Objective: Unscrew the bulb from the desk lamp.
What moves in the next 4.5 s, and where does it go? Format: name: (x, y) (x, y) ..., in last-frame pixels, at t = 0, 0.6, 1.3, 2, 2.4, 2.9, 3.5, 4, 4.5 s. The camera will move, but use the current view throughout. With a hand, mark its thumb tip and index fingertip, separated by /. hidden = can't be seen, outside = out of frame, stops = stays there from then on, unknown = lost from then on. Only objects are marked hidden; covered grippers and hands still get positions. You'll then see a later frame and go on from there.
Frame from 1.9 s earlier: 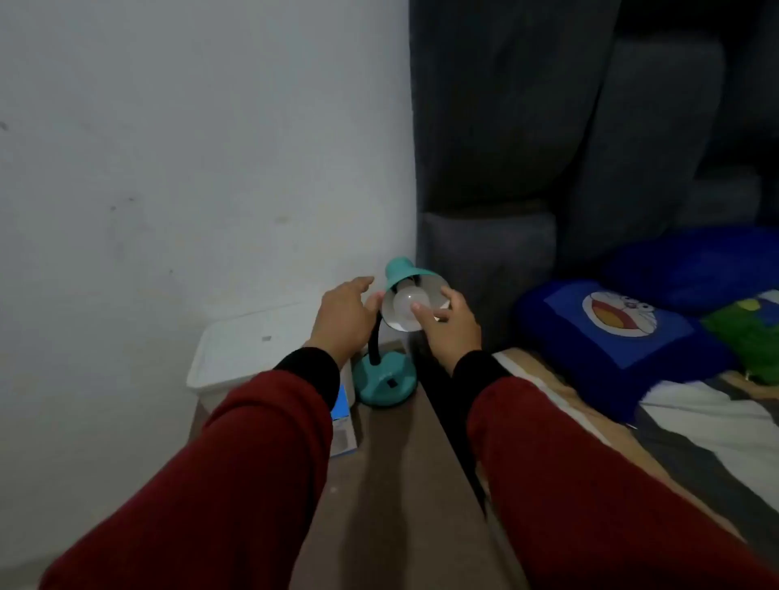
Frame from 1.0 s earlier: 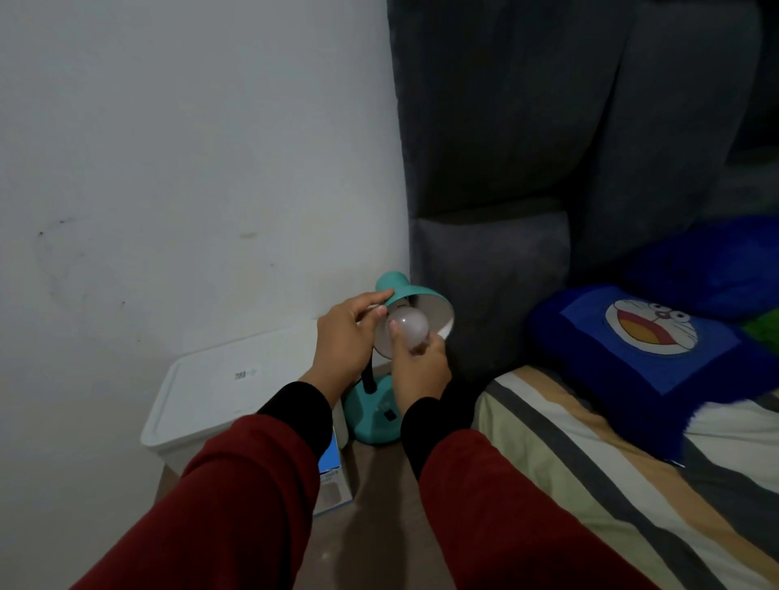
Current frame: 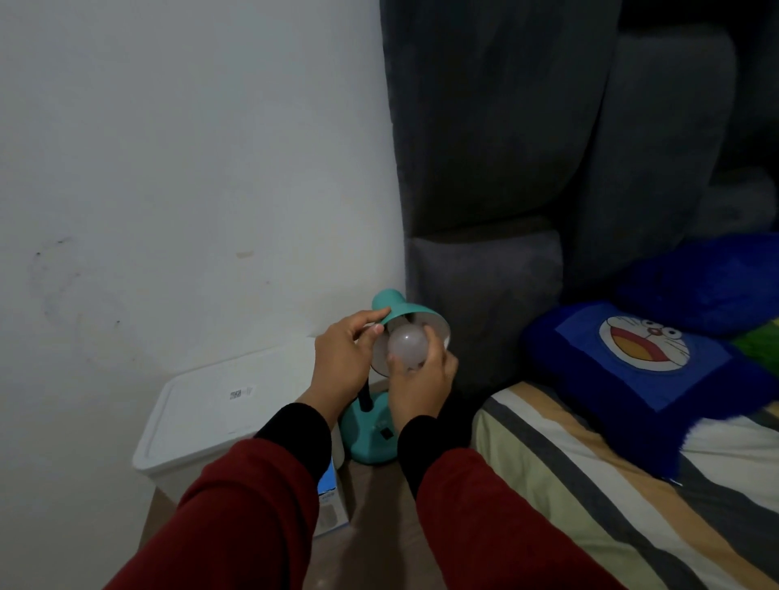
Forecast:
white light bulb: (408, 344) (410, 339) (409, 342) (411, 343) (405, 348) (410, 341) (406, 348) (408, 355) (399, 442)
left hand: (377, 323)/(386, 305) (377, 322)/(387, 305) (377, 321)/(386, 304) (379, 323)/(388, 306) (378, 322)/(387, 305) (379, 323)/(388, 306) (378, 323)/(390, 305) (378, 322)/(383, 297) (354, 407)/(347, 380)
right hand: (390, 349)/(427, 324) (388, 349)/(435, 319) (393, 342)/(431, 326) (383, 346)/(430, 328) (386, 351)/(421, 327) (390, 350)/(426, 321) (382, 352)/(429, 330) (388, 357)/(419, 328) (417, 417)/(423, 376)

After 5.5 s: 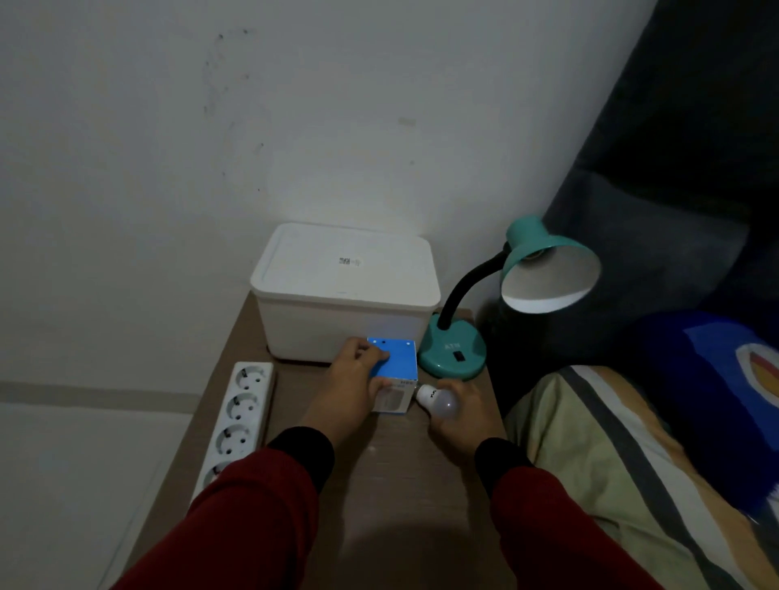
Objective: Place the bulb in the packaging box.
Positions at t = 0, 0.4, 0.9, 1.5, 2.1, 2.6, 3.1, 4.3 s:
white light bulb: (439, 400) (456, 386) stops
white light bulb: hidden hidden hidden hidden hidden (396, 350) (431, 367) (455, 343)
left hand: (385, 376)/(383, 351) (386, 377)/(375, 338) (385, 377)/(371, 339) (392, 372)/(367, 304) (395, 377)/(383, 301) (398, 375)/(384, 301) (400, 379)/(384, 299) (390, 369)/(401, 343)
right hand: (430, 404)/(435, 388) (428, 386)/(440, 350) (410, 389)/(422, 347) (406, 364)/(416, 325) (377, 368)/(398, 345) (387, 357)/(412, 327) (435, 359)/(427, 325) (452, 347)/(458, 319)

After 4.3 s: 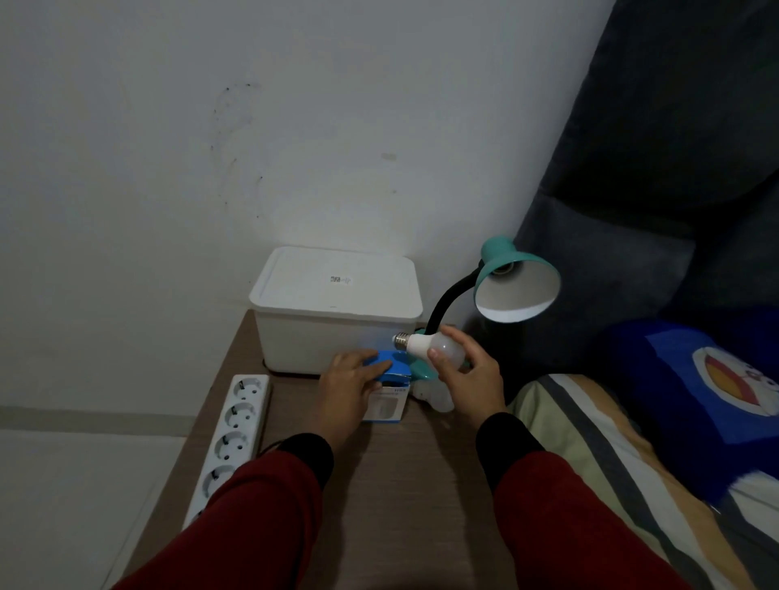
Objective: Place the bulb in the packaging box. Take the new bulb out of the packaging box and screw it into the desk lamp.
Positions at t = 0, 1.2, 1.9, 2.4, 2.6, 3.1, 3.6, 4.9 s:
white light bulb: (435, 349) (532, 327) (508, 293) (512, 291) stops
left hand: (377, 375)/(387, 352) (459, 285)/(459, 260) (492, 269)/(509, 248) stops
right hand: (431, 352)/(437, 327) (510, 330)/(549, 318) (489, 298)/(525, 288) (505, 285)/(527, 287) (517, 283)/(534, 287) (503, 284)/(528, 289) (509, 282)/(536, 297) (508, 278)/(519, 294)

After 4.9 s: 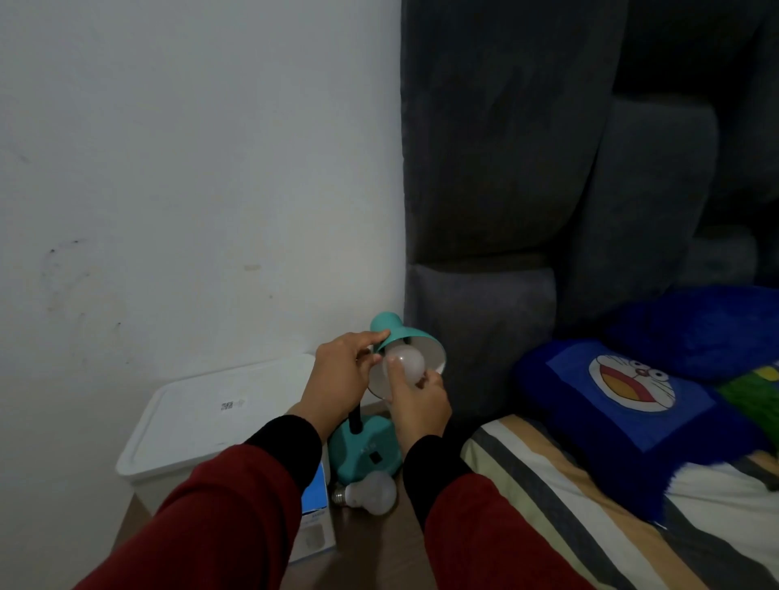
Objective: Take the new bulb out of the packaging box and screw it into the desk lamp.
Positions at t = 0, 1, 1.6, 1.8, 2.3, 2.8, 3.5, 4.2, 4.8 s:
right hand: (389, 358)/(412, 366) (389, 358)/(427, 353) (399, 363)/(431, 358) (408, 349)/(413, 370) (386, 367)/(420, 364) (387, 359)/(412, 361) (396, 343)/(404, 369) (399, 350)/(412, 365) (405, 352)/(399, 375)

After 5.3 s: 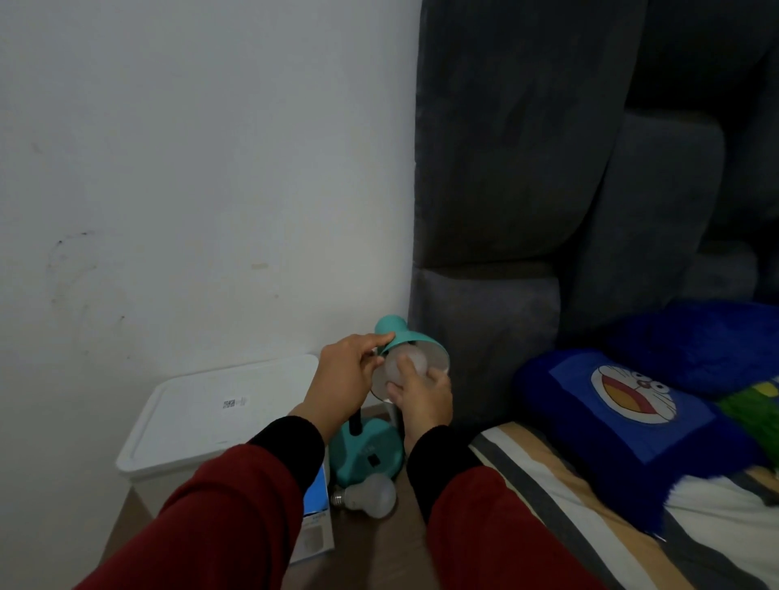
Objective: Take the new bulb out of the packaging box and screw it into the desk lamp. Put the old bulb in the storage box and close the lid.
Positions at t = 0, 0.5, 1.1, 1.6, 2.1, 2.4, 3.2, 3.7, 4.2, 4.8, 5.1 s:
white storage box lid: (228, 406) (228, 406) (228, 406) (228, 406) (228, 406) (228, 406) (228, 406) (228, 406) (227, 407) (228, 395) (216, 390)
left hand: (375, 356)/(389, 332) (374, 354)/(388, 332) (372, 352)/(386, 330) (373, 355)/(389, 332) (372, 355)/(389, 334) (376, 356)/(392, 333) (312, 399)/(303, 382) (179, 449)/(168, 420) (193, 459)/(150, 412) (182, 438)/(140, 410) (161, 451)/(110, 416)
right hand: (401, 355)/(413, 367) (417, 350)/(409, 374) (402, 352)/(397, 374) (400, 352)/(412, 365) (396, 356)/(398, 364) (398, 352)/(408, 364) (397, 418)/(414, 396) (290, 446)/(306, 390) (273, 450)/(294, 386) (271, 421)/(295, 386) (264, 431)/(295, 382)

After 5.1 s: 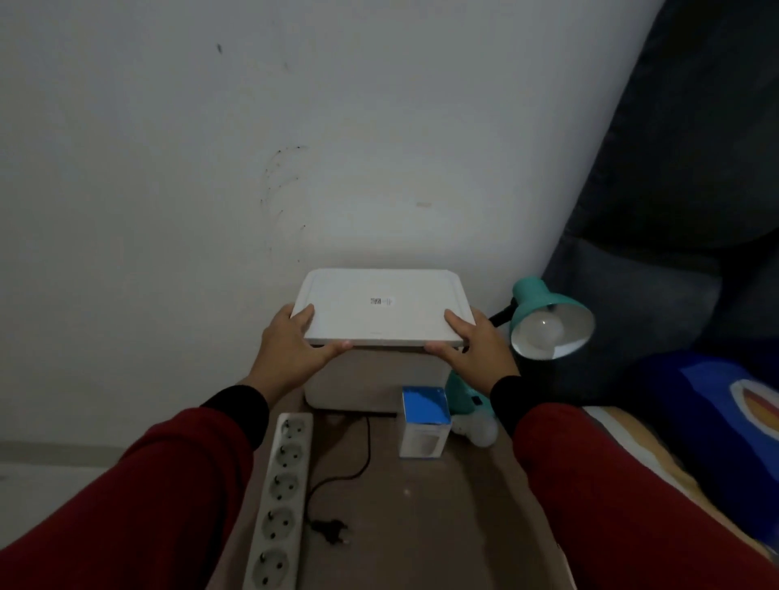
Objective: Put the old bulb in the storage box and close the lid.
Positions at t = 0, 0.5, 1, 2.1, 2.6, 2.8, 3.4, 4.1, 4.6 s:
white light bulb: (476, 427) (476, 427) (476, 427) (476, 427) (473, 429) (485, 426) (434, 312) (393, 337) (398, 330)
white storage box lid: (381, 304) (407, 458) (418, 564) (406, 581) (406, 581) (406, 581) (406, 581) hidden hidden
left hand: (351, 339)/(308, 303) (367, 557)/(302, 475) outside (366, 451)/(338, 433) (347, 431)/(328, 415) (351, 430)/(332, 414) (348, 326)/(334, 314) (345, 329)/(337, 321) (350, 305)/(342, 298)
right hand: (426, 346)/(447, 314) (478, 557)/(501, 483) outside/(514, 587) (483, 456)/(486, 413) (471, 447)/(478, 409) (479, 444)/(489, 405) (426, 326)/(436, 296) (390, 344)/(397, 322) (408, 321)/(422, 305)

